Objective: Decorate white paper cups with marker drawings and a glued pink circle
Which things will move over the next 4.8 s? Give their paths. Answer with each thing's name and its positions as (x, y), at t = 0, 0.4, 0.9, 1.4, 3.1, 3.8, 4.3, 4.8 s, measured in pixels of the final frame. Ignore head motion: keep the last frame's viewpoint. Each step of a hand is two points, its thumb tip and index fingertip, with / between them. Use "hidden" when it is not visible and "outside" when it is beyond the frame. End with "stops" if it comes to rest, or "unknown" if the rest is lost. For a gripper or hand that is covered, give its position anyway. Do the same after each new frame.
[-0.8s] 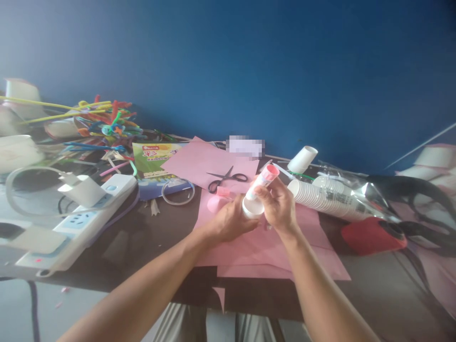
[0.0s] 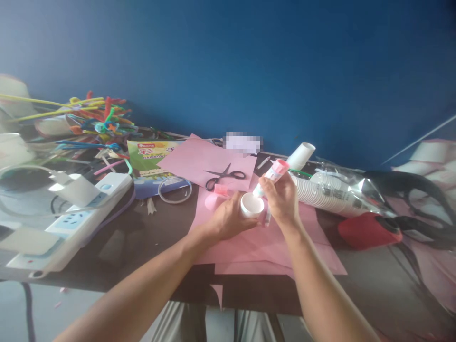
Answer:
right hand: (260, 178)/(265, 182) (259, 180)/(267, 179) (262, 178)/(268, 169) (269, 177)/(274, 177) (254, 186)/(257, 185) (259, 180)/(265, 179) (264, 181)/(271, 181) (268, 178)/(267, 180)

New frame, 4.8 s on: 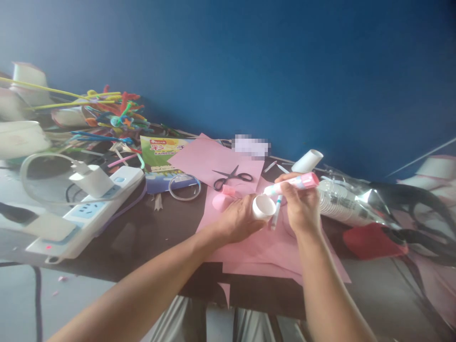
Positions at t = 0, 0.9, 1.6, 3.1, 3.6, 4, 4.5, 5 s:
pink and white glue stick: (291, 184) (277, 188) (277, 186) (285, 187) (290, 186) (295, 185) (290, 186) (283, 192)
right hand: (283, 181)/(280, 183) (267, 188)/(267, 191) (264, 187)/(267, 187) (284, 186)/(278, 185) (284, 183)/(280, 185) (289, 182)/(283, 185) (287, 183)/(281, 186) (281, 186)/(276, 190)

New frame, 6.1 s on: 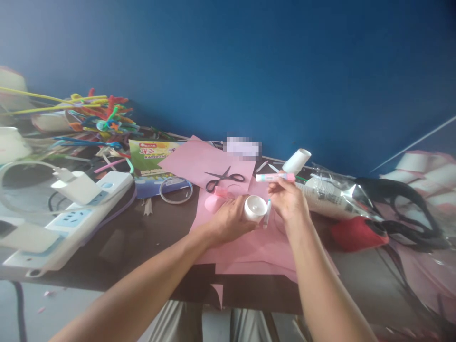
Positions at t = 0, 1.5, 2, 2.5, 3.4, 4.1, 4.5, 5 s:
white paper cup: (254, 209) (254, 210) (254, 211) (253, 211) (265, 233) (251, 207) (248, 202) (246, 206)
pink and white glue stick: (276, 178) (277, 173) (264, 166) stops
pink paper circle: (212, 203) (212, 203) (212, 203) (212, 203) (211, 205) (269, 175) (264, 188) (249, 200)
left hand: (257, 224)/(251, 205) (258, 224)/(251, 207) (257, 225)/(250, 206) (257, 223)/(252, 206) (269, 262)/(265, 220) (255, 219)/(249, 197) (249, 214)/(246, 195) (248, 215)/(244, 196)
right hand: (277, 177)/(281, 174) (277, 174)/(272, 171) (260, 171)/(261, 172) (266, 175)/(269, 172) (220, 204)/(209, 202) (272, 177)/(270, 172) (270, 191)/(268, 186) (257, 200)/(251, 194)

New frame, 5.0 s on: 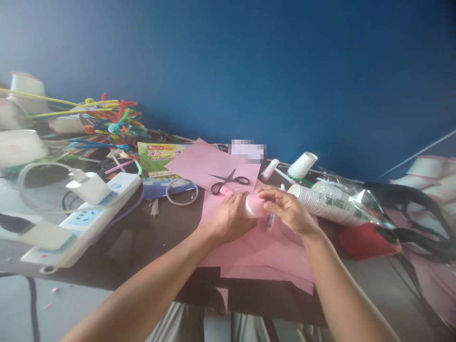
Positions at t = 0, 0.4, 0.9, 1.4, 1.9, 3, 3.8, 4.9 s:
pink paper circle: (256, 203) (257, 202) (255, 201) (257, 201) (253, 203) (252, 202) (252, 203) (280, 190)
left hand: (254, 219)/(250, 199) (252, 218)/(250, 200) (251, 218)/(251, 202) (257, 217)/(251, 203) (251, 219)/(249, 203) (254, 220)/(251, 201) (255, 219)/(252, 201) (255, 204)/(251, 185)
right hand: (263, 204)/(258, 197) (263, 205)/(257, 194) (257, 203)/(249, 184) (265, 190)/(253, 186) (256, 197)/(246, 189) (256, 203)/(249, 189) (253, 205)/(244, 194) (289, 178)/(273, 184)

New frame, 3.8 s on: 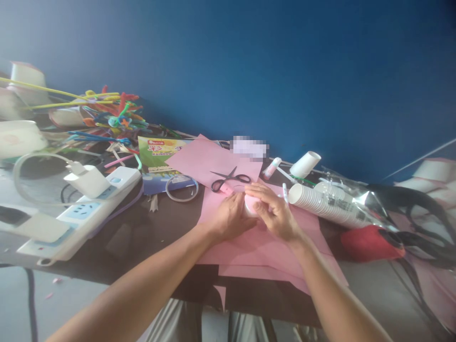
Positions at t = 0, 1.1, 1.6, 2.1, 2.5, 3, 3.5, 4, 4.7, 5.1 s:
pink paper circle: (252, 201) (281, 189) (273, 168) (226, 174) (227, 183) (232, 185) (232, 185) (232, 185) (231, 178) (231, 177)
left hand: (255, 218)/(253, 199) (255, 203)/(252, 183) (232, 172)/(243, 170) (221, 166)/(226, 172) (222, 174)/(228, 178) (231, 179)/(235, 180) (232, 181)/(236, 181) (232, 180)/(236, 180) (221, 167)/(229, 170) (222, 165)/(233, 170)
right hand: (253, 204)/(245, 192) (291, 177)/(274, 183) (286, 148)/(262, 169) (242, 152)/(239, 152) (264, 208)/(256, 196) (254, 210)/(249, 203) (256, 211)/(247, 202) (256, 211)/(263, 207) (263, 188)/(244, 173) (247, 195)/(233, 178)

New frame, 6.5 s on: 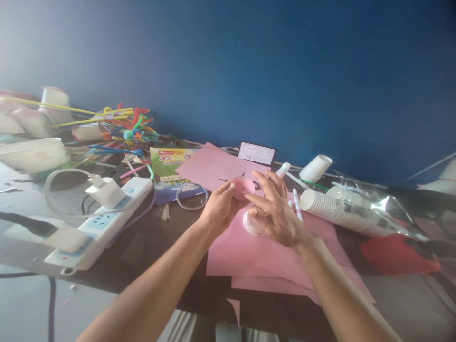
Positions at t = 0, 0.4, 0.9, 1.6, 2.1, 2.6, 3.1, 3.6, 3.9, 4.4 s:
pink paper circle: (243, 188) (243, 188) (242, 190) (242, 191) (244, 190) (245, 197) (241, 187) (254, 189) (248, 200) (237, 186)
left hand: (239, 183)/(244, 185) (239, 183)/(243, 185) (237, 184)/(244, 186) (237, 186)/(246, 184) (240, 186)/(247, 186) (243, 191)/(248, 192) (240, 182)/(245, 181) (249, 185)/(256, 180) (251, 191)/(256, 182) (235, 178)/(243, 176)
right hand: (250, 213)/(241, 197) (247, 214)/(242, 193) (248, 210)/(248, 203) (247, 212)/(247, 205) (250, 214)/(243, 199) (247, 212)/(250, 209) (270, 192)/(278, 160) (268, 190)/(292, 157) (264, 195)/(283, 156) (254, 199)/(247, 181)

